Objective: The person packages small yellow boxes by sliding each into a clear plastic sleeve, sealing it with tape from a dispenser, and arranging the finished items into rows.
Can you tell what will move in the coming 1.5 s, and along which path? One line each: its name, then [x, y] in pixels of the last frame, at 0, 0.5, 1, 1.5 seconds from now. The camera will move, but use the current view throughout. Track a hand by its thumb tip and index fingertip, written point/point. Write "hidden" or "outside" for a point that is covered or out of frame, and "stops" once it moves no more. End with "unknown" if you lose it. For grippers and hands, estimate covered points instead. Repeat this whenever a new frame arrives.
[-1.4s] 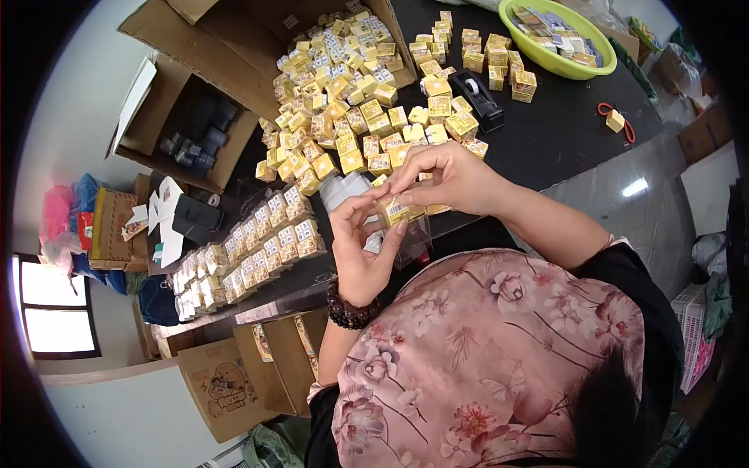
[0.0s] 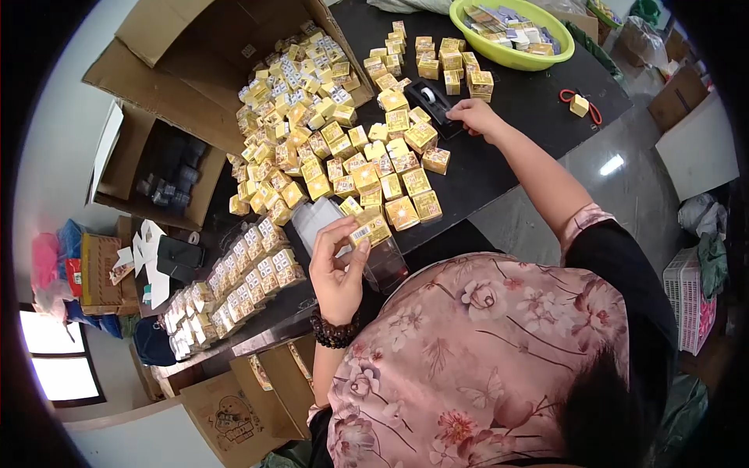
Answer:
small yellow box in clear plastic sleeve: [370, 233] [369, 225] [352, 218] [365, 229]
right hand: [450, 115]/[454, 114] [461, 128]/[460, 129] [378, 216]/[378, 224] [378, 234]/[397, 227]

